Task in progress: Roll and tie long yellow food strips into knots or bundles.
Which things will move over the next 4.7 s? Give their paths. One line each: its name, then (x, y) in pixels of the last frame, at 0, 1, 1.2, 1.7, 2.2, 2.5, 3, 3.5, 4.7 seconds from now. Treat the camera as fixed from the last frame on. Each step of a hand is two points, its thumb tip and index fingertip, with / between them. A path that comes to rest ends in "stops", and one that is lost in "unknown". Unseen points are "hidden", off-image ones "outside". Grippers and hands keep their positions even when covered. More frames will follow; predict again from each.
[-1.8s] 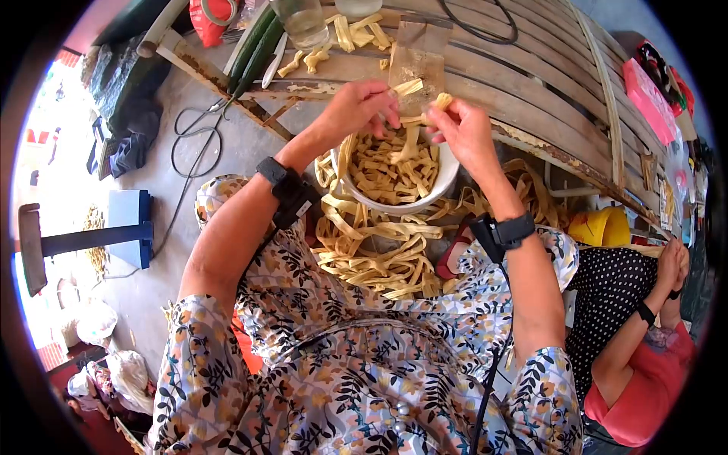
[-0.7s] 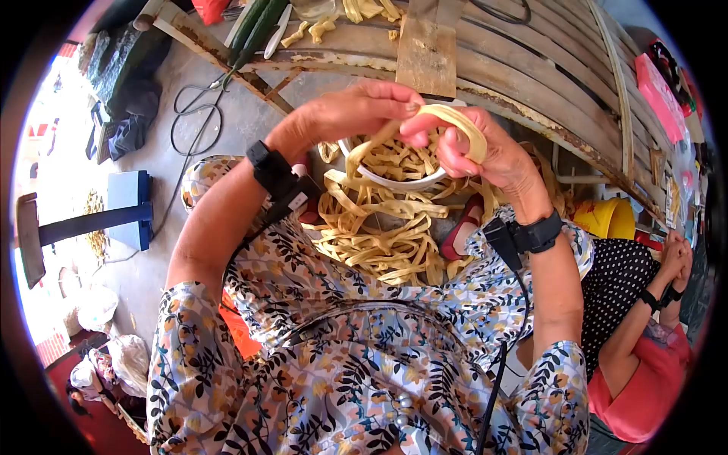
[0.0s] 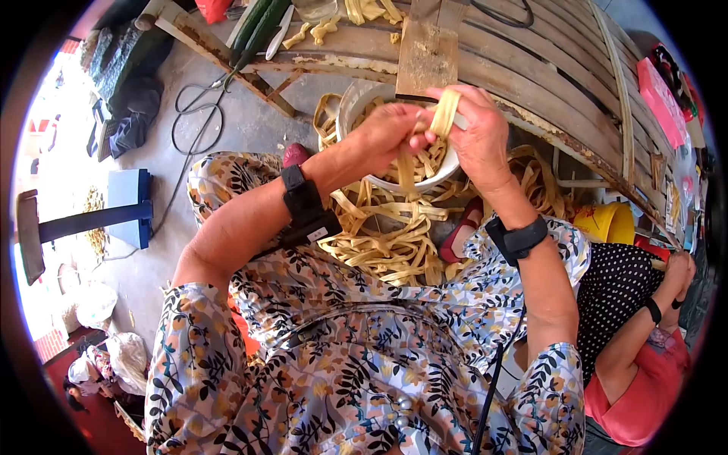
long yellow food strip: (441, 118) (384, 156) (384, 161) (381, 154) (369, 106) (370, 103) (365, 106) (362, 98) (491, 98)
left hand: (433, 112)/(438, 123) (420, 102)/(430, 120) (421, 104)/(426, 122) (413, 93)/(414, 113) (412, 26)/(410, 38) (413, 21)/(412, 31) (407, 25)/(406, 31) (399, 48)/(408, 51) (444, 87)/(443, 102)
right hand: (421, 119)/(429, 98) (465, 87)/(457, 79) (432, 110)/(424, 102) (458, 85)/(455, 95) (466, 25)/(461, 33) (465, 20)/(460, 24) (468, 29)/(465, 35) (453, 84)/(453, 82) (499, 112)/(448, 111)

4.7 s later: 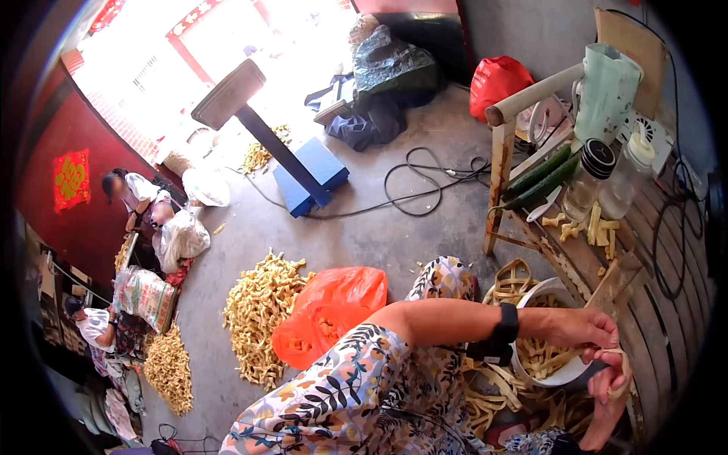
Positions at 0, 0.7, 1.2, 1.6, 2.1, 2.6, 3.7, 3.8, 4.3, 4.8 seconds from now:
long yellow food strip: (623, 366) (607, 343) (579, 353) (555, 359) (548, 361) (554, 353) (633, 277) (633, 277) (561, 314) (550, 314)
yellow food knot: hidden hidden hidden hidden hidden hidden (653, 297) (653, 297) (624, 333) hidden
left hand: (611, 347)/(604, 354) (602, 331)/(595, 339) (593, 349)/(597, 335) (604, 332)/(601, 340) (596, 330)/(592, 342) (598, 329)/(592, 341) (625, 270)/(622, 272) (624, 270)/(621, 271) (611, 292)/(612, 301) (596, 357)/(601, 353)
right hand: (622, 376)/(602, 359) (605, 336)/(612, 332) (594, 339)/(597, 330) (636, 337)/(635, 328) (604, 343)/(604, 334) (611, 338)/(610, 334) (649, 288)/(647, 286) (648, 287)/(646, 286) (635, 324)/(621, 326) (611, 335)/(603, 337)

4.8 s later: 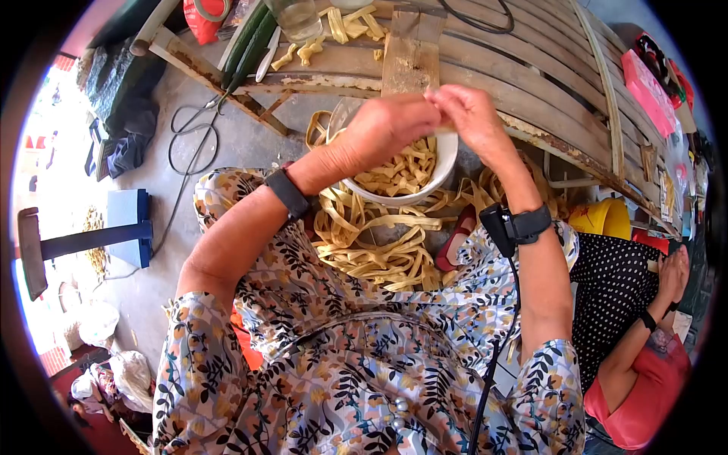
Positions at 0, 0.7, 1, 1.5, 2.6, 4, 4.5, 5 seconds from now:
long yellow food strip: (324, 136) (398, 139) (377, 172) (356, 192) (357, 171) (375, 179) (361, 170) (360, 160)
left hand: (431, 129)/(434, 121) (415, 116)/(429, 140) (415, 104)/(424, 113) (421, 112)/(408, 117) (408, 124)/(410, 135) (434, 119)/(437, 134) (413, 118)/(418, 133) (411, 104)/(413, 118)
right hand: (430, 97)/(424, 105) (414, 114)/(402, 106) (418, 116)/(429, 94) (422, 113)/(425, 110) (434, 108)/(429, 115) (447, 83)/(435, 87) (427, 109)/(419, 102) (427, 96)/(414, 102)

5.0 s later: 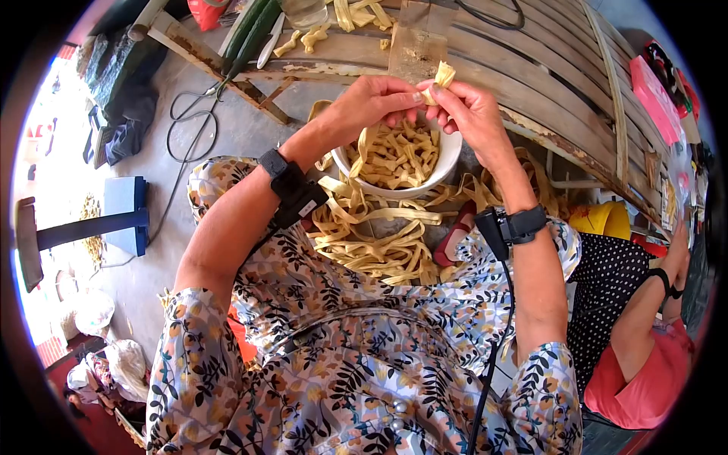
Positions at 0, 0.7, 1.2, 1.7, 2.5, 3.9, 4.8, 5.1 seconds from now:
long yellow food strip: (363, 150) (366, 144) (373, 140) (381, 118) (422, 24) (346, 133) (416, 139) (418, 140)
left hand: (418, 95)/(419, 109) (423, 92)/(427, 98) (420, 95)/(422, 88) (422, 67)/(415, 50) (408, 21)/(405, 22) (430, 142)/(442, 127) (423, 124)/(440, 154) (435, 114)/(443, 132)
right hand: (435, 87)/(421, 93) (446, 78)/(436, 71) (427, 89)/(424, 84) (472, 29)/(467, 32) (467, 20)/(464, 24) (431, 124)/(430, 136) (418, 124)/(415, 105) (419, 123)/(424, 99)

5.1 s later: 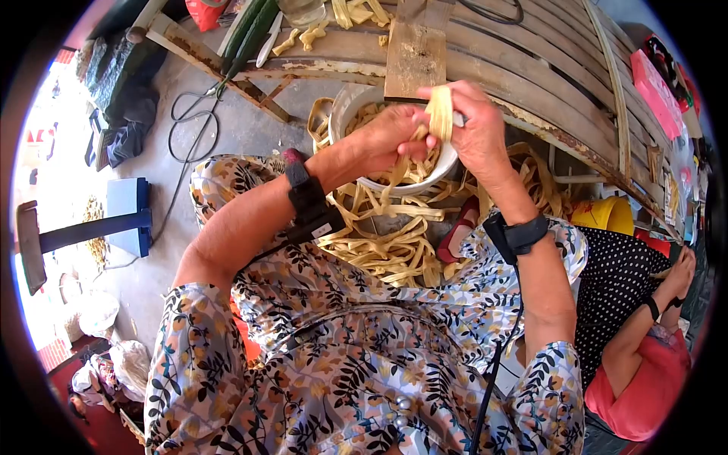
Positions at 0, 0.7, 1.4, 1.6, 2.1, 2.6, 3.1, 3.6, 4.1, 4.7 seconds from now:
long yellow food strip: (419, 136) (365, 187) (370, 168) (368, 168) (340, 130) (340, 96) (339, 83) (341, 94) (339, 119) (411, 139)
yellow food knot: hidden hidden hidden hidden (469, 65) (481, 38) (474, 18) (451, 64) hidden hidden
left hand: (436, 109)/(443, 128) (425, 97)/(423, 103) (421, 104)/(422, 124) (418, 104)/(415, 123) (403, 70)/(404, 83) (405, 47)/(407, 55) (397, 15)/(397, 23) (392, 34)/(404, 43) (432, 125)/(441, 115) (433, 117)/(444, 135)
right hand: (419, 119)/(423, 95) (433, 108)/(432, 100) (446, 98)/(441, 96) (447, 99)/(441, 95) (461, 62)/(440, 67) (463, 42)/(454, 46) (455, 17)/(451, 22) (440, 73)/(440, 73) (434, 99)/(430, 113) (415, 115)/(413, 107)

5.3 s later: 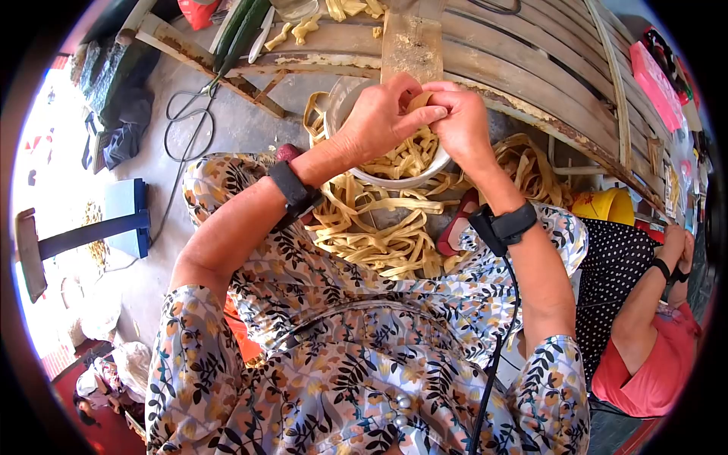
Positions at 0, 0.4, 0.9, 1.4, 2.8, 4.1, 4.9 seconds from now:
long yellow food strip: (419, 105) (377, 162) (368, 161) (355, 157) (406, 46) (416, 111) (423, 97)
yellow food knot: hidden hidden hidden (439, 91) (409, 121) hidden hidden
left hand: (429, 105)/(417, 99) (429, 91)/(438, 107) (416, 99)/(420, 120) (405, 94)/(405, 116) (405, 53)/(401, 49) (428, 110)/(438, 123) (427, 86)/(433, 102)
right hand: (419, 107)/(420, 101) (483, 72)/(478, 66) (441, 85)/(431, 87) (452, 74)/(442, 80) (450, 68)/(447, 64) (411, 102)/(416, 84) (465, 75)/(461, 66)

